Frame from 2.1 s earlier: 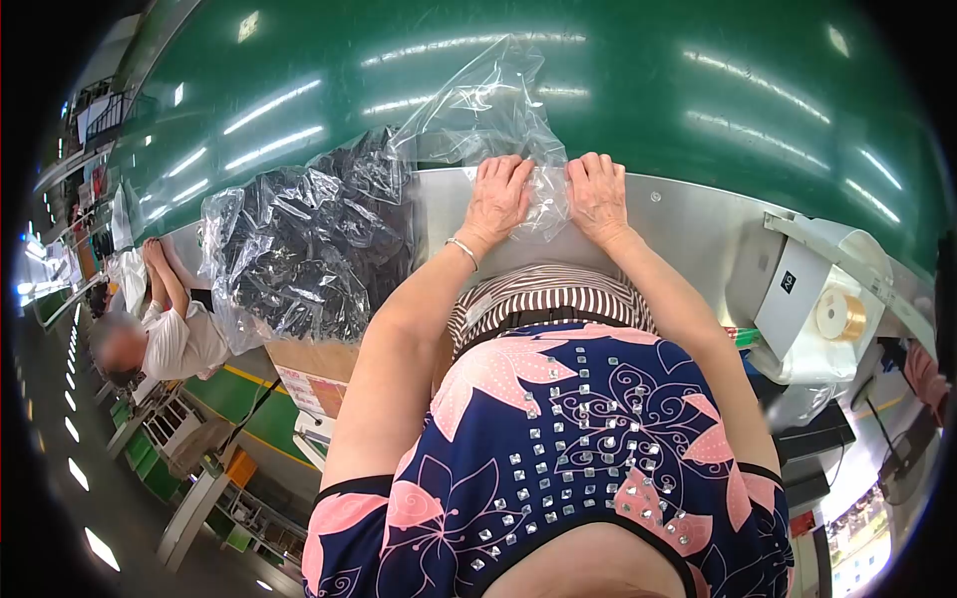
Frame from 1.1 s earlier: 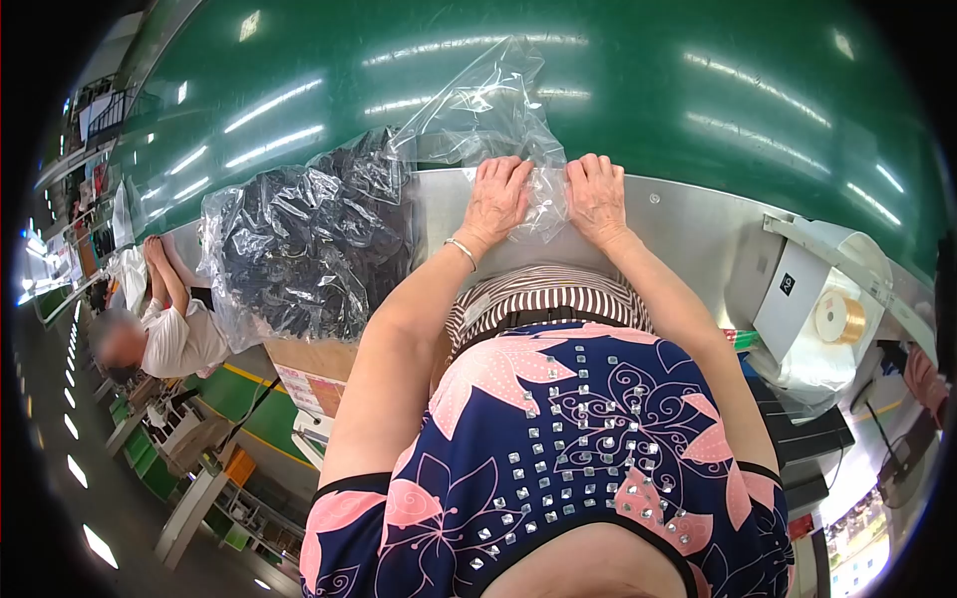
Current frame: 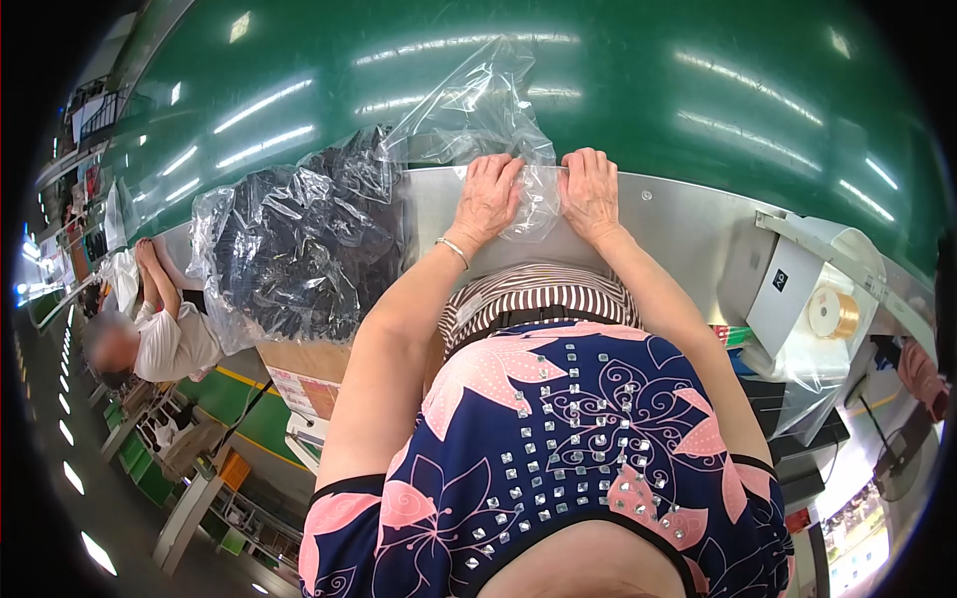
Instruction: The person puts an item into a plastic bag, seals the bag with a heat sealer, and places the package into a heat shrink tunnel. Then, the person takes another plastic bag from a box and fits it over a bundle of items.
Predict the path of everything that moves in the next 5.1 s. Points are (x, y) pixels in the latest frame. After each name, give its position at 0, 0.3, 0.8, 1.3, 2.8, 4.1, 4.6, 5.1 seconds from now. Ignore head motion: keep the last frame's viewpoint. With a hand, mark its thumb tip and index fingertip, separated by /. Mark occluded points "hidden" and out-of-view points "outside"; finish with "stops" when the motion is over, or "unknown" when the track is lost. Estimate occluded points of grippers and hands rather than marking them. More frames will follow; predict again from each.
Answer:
clear plastic bag: (486, 124) (487, 123) (485, 126) (464, 136) (468, 131) stops

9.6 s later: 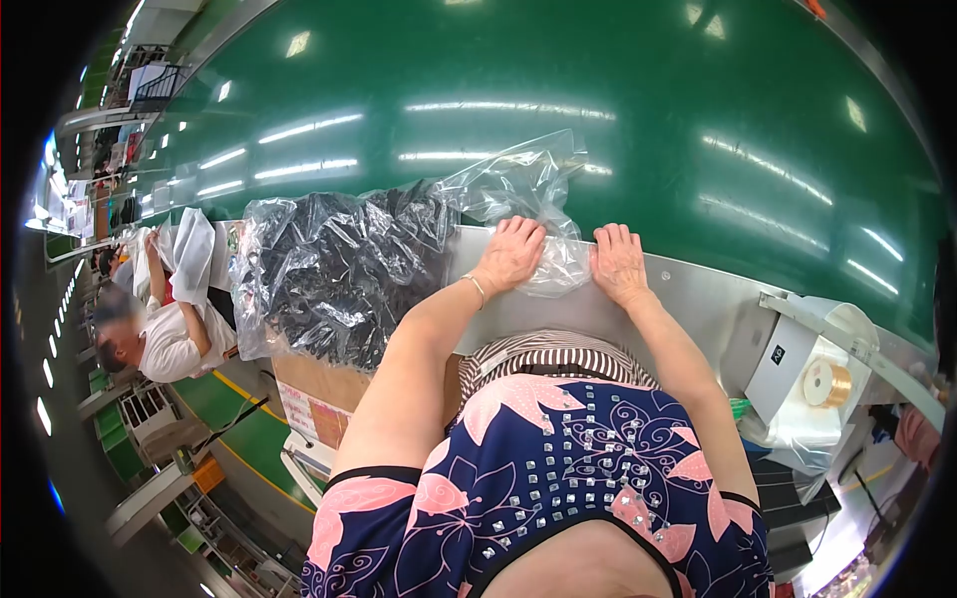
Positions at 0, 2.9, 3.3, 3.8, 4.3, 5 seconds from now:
clear plastic bag: (525, 197) (526, 199) (525, 198) (527, 197) (527, 196) (552, 194)
left hand: (540, 248)/(542, 233) (538, 248)/(542, 232) (542, 247)/(543, 232) (538, 249)/(543, 232) (540, 246)/(542, 232) (572, 262)/(578, 240)

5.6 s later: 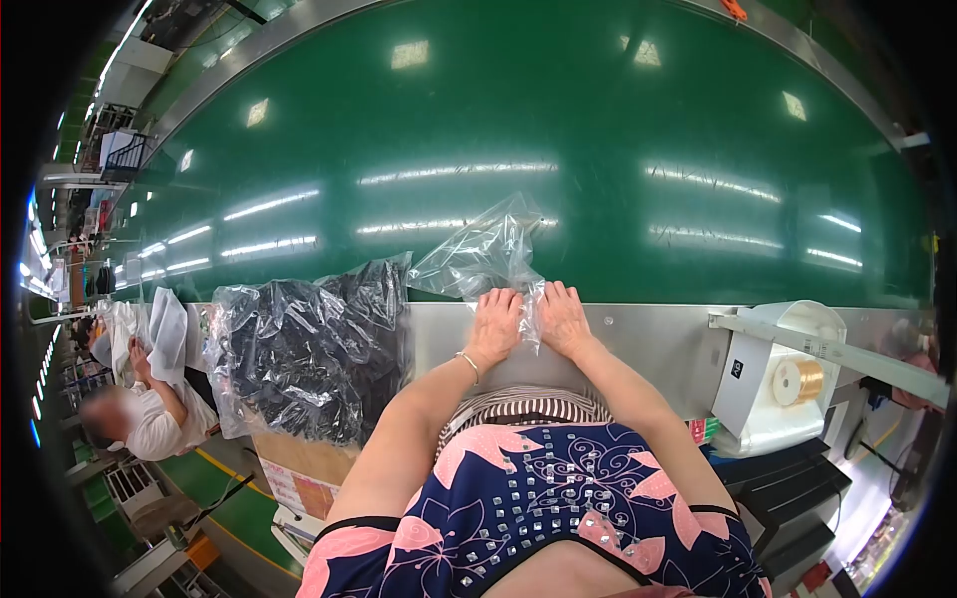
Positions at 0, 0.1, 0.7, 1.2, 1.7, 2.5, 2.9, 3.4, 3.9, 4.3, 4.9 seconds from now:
clear plastic bag: (487, 262) (488, 262) (488, 260) (486, 261) (489, 262) (489, 265) (486, 257) (384, 405) (305, 462) (266, 470) (265, 464)
left hand: (519, 318)/(521, 299) (518, 320)/(520, 300) (516, 319)/(519, 301) (516, 320)/(519, 301) (519, 313)/(520, 301) (517, 322)/(519, 301) (515, 309)/(514, 297) (440, 430)/(436, 420) (334, 469)/(321, 461) (287, 477)/(279, 471) (285, 462)/(281, 456)
right hand: (541, 312)/(542, 303) (541, 312)/(542, 303) (541, 311)/(542, 301) (542, 311)/(542, 303) (541, 308)/(541, 299) (540, 306)/(542, 301) (544, 302)/(539, 292) (486, 420)/(475, 419) (358, 433)/(358, 433) (291, 464)/(297, 461) (284, 448)/(294, 453)

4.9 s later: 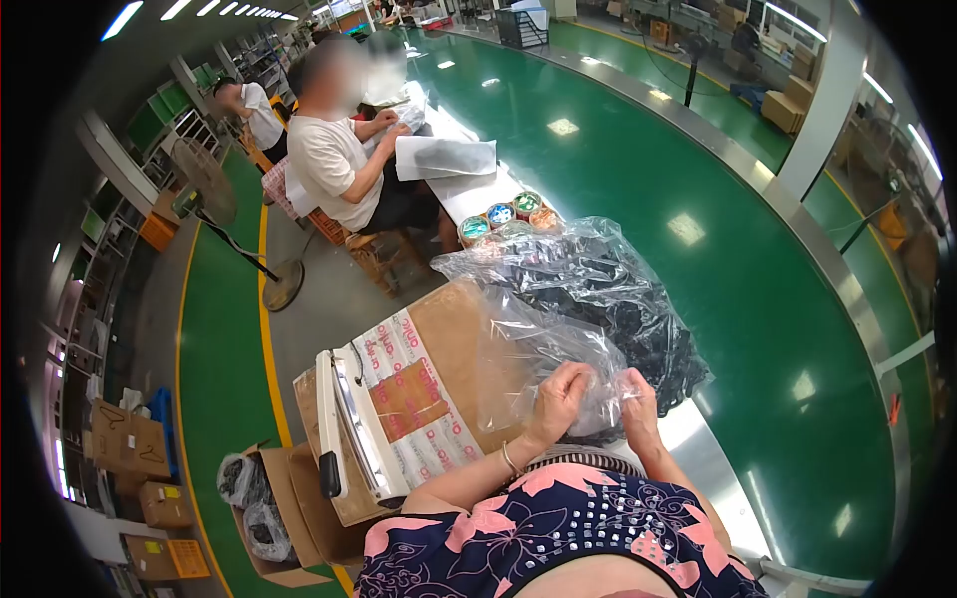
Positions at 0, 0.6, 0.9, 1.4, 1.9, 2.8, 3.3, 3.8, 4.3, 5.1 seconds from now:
clear plastic bag: (550, 356) (575, 361) (562, 374) (569, 374) (557, 373) (552, 402) (555, 409) (583, 400) (590, 406) (591, 414)
left hand: (584, 381)/(589, 374) (631, 399)/(634, 391) (623, 405)/(626, 395) (624, 407)/(627, 401) (622, 400)/(626, 393) (599, 380)/(602, 362) (602, 378)/(607, 371) (611, 381)/(619, 371) (623, 388)/(631, 376) (617, 396)/(624, 392)
right hand: (618, 377)/(613, 388) (629, 400)/(625, 393) (627, 406)/(626, 396) (606, 426)/(607, 418) (600, 424)/(600, 419) (610, 425)/(608, 421) (625, 397)/(618, 388) (621, 396)/(610, 389) (621, 402)/(610, 398) (610, 414)/(605, 412)

